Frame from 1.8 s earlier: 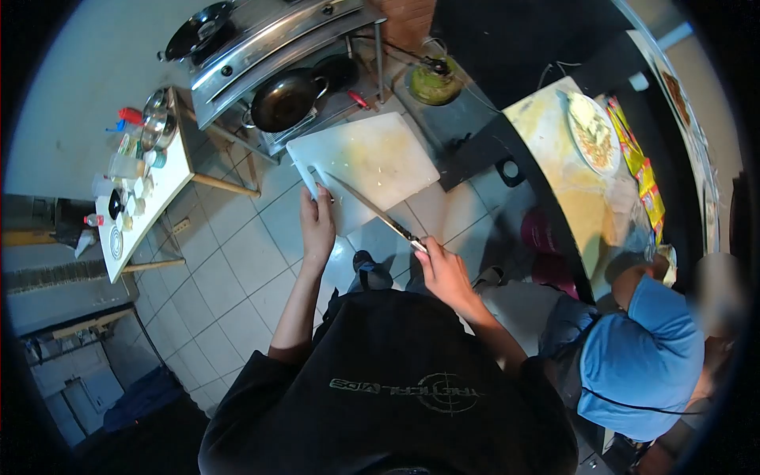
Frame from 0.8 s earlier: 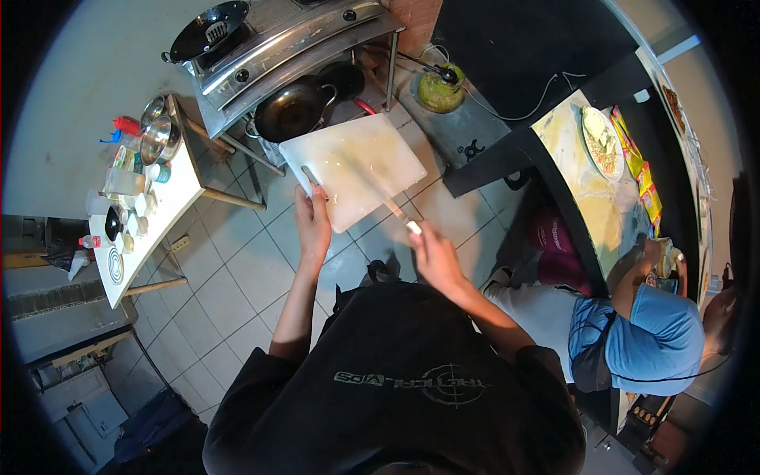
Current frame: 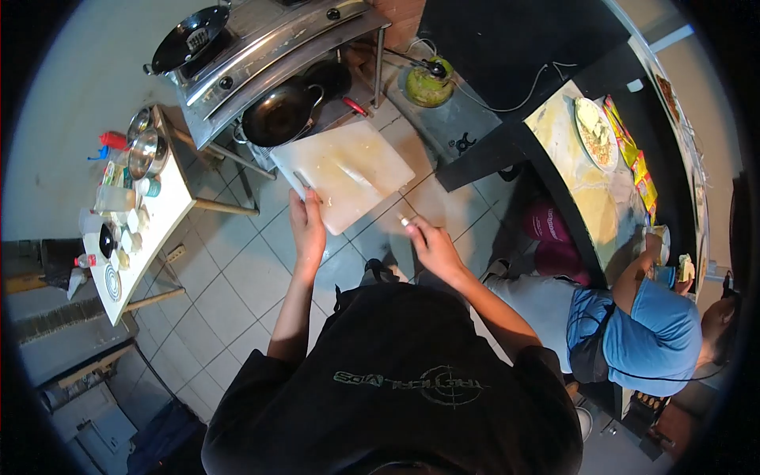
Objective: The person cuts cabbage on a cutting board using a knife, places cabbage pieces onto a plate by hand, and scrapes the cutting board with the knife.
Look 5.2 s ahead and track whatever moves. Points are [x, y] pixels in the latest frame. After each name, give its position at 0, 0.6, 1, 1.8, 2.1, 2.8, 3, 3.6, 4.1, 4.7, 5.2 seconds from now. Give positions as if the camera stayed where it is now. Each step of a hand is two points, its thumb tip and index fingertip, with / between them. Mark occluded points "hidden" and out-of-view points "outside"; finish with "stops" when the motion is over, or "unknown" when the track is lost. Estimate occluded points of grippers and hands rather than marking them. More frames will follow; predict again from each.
white plastic cutting board: [343, 172] [439, 116] [504, 91] [487, 36] [465, 18] [478, 2] [483, 4] [532, 3] [631, 112] [645, 198] [633, 204]
long kitchen knife: [373, 192] [434, 174] [481, 139] [469, 122] [465, 101] [467, 81] [478, 77] [535, 89] [612, 178] [621, 232] [618, 227]
left hand: [309, 188]/[312, 186] [368, 144]/[370, 146] [419, 115]/[415, 118] [413, 44]/[415, 50] [396, 31]/[400, 35] [413, 13]/[420, 19] [418, 13]/[426, 18] [467, 6]/[469, 10] [570, 95]/[569, 99] [601, 181]/[598, 185] [590, 200]/[590, 184]
right hand: [411, 225]/[414, 225] [479, 205]/[478, 209] [512, 172]/[507, 176] [485, 149]/[491, 150] [471, 129]/[476, 130] [476, 108]/[480, 107] [482, 104]/[484, 106] [531, 110]/[531, 113] [601, 200]/[599, 203] [616, 257]/[613, 262] [614, 248]/[612, 252]

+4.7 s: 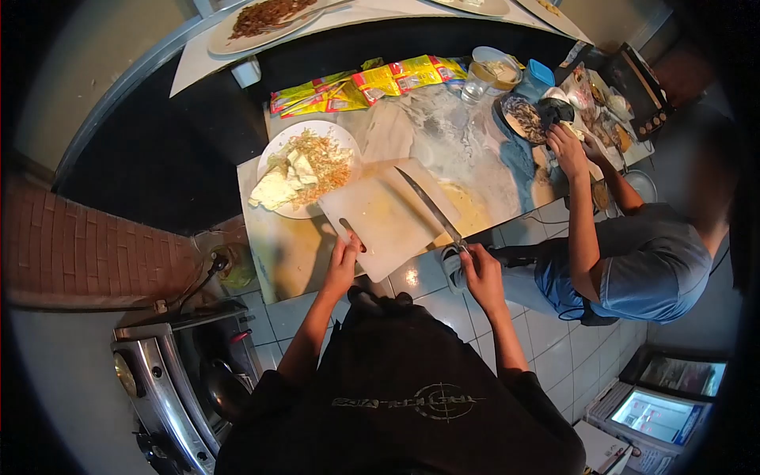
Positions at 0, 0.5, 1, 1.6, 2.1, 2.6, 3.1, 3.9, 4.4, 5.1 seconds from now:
white plastic cutting board: [389, 217] [417, 195] [431, 190] [421, 180] stops
long kitchen knife: [437, 214] [430, 198] [433, 177] [434, 166] [423, 168] [499, 119] [447, 161] [448, 164] [417, 147] [416, 138]
left hand: [353, 238]/[358, 238] [382, 223]/[364, 204] [394, 211]/[375, 189] [400, 213]/[391, 185] [388, 216]/[381, 188] [387, 216]/[380, 188] [374, 209]/[368, 207] [393, 189]/[380, 172] [389, 183]/[380, 173] [357, 200]/[351, 194]
right hand: [463, 251]/[469, 250] [453, 233]/[458, 231] [459, 208]/[463, 203] [461, 201]/[463, 190] [455, 199]/[454, 188] [510, 145]/[500, 147] [465, 188]/[454, 192] [469, 195]/[469, 202] [449, 176]/[449, 166] [442, 166]/[445, 147]

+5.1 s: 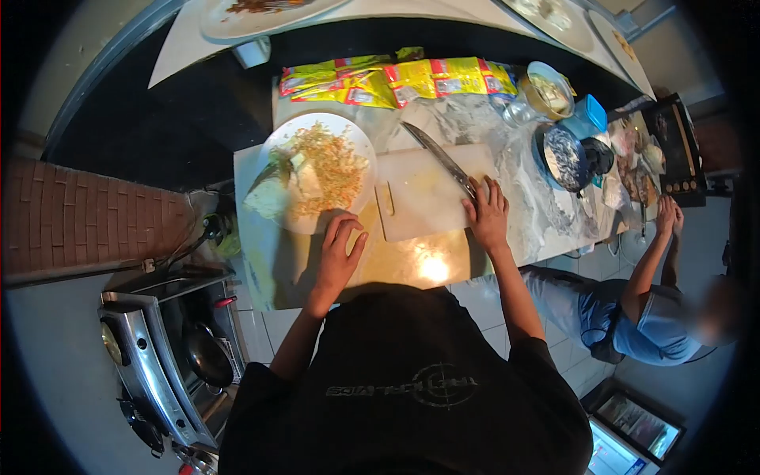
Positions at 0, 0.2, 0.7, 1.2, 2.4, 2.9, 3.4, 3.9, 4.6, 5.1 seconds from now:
long kitchen knife: [445, 162] [460, 164] [467, 184] [473, 191] stops
left hand: [365, 233]/[359, 225] [399, 224]/[393, 211] [413, 215]/[404, 193] [434, 216]/[430, 190] [438, 207]/[409, 180] [432, 206]/[406, 182] [433, 206]/[408, 182] [434, 203]/[411, 180] [427, 200]/[408, 177] [426, 201]/[404, 179]
right hand: [465, 199]/[473, 177] [478, 198]/[486, 176] [523, 198]/[518, 184] [518, 162]/[513, 147] [528, 187]/[523, 177] [530, 187]/[528, 177] [532, 190]/[529, 181] [554, 161]/[552, 147] [552, 94]/[555, 86] [568, 87]/[569, 85]

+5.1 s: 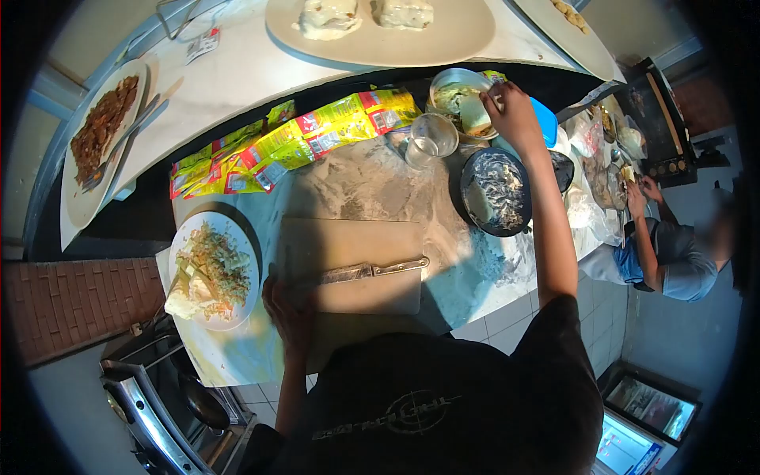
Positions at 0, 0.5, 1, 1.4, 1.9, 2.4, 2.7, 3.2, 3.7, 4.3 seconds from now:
long kitchen knife: [362, 271] [352, 273] [357, 251] [353, 254] [363, 278] [372, 279] [405, 254] [402, 280] [443, 273] [386, 251]
left hand: [312, 290]/[280, 277] [313, 293]/[281, 280] [311, 295]/[286, 283] [312, 296]/[289, 284] [332, 308]/[308, 295] [339, 318]/[316, 303] [338, 318]/[316, 303] [332, 308]/[307, 293] [318, 297]/[295, 282] [241, 300]/[217, 293]
right hand: [483, 100]/[486, 96] [403, 280]/[404, 259] [390, 285]/[390, 267] [392, 287]/[390, 267] [394, 305]/[398, 293] [407, 302]/[417, 294] [417, 287]/[428, 280] [432, 303]/[442, 297] [454, 305]/[463, 302] [415, 288]/[424, 281]

